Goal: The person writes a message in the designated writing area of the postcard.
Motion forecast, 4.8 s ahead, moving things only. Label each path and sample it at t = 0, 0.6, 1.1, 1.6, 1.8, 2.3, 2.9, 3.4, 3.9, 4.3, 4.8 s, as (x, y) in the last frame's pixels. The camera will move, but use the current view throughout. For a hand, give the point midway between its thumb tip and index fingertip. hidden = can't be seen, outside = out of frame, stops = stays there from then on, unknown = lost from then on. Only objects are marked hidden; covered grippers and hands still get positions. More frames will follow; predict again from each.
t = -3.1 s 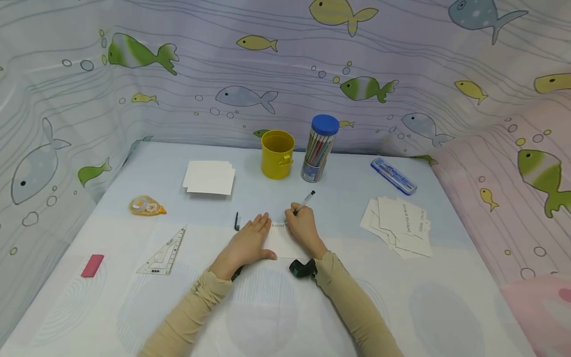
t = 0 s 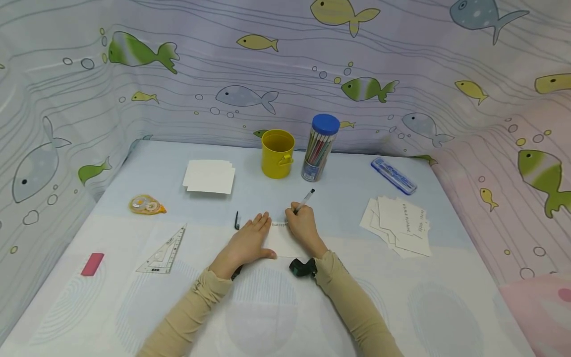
clear pen with black grip: (300, 206) (300, 207) (299, 207) (302, 207) (302, 206) (308, 205) (318, 207) (308, 210) stops

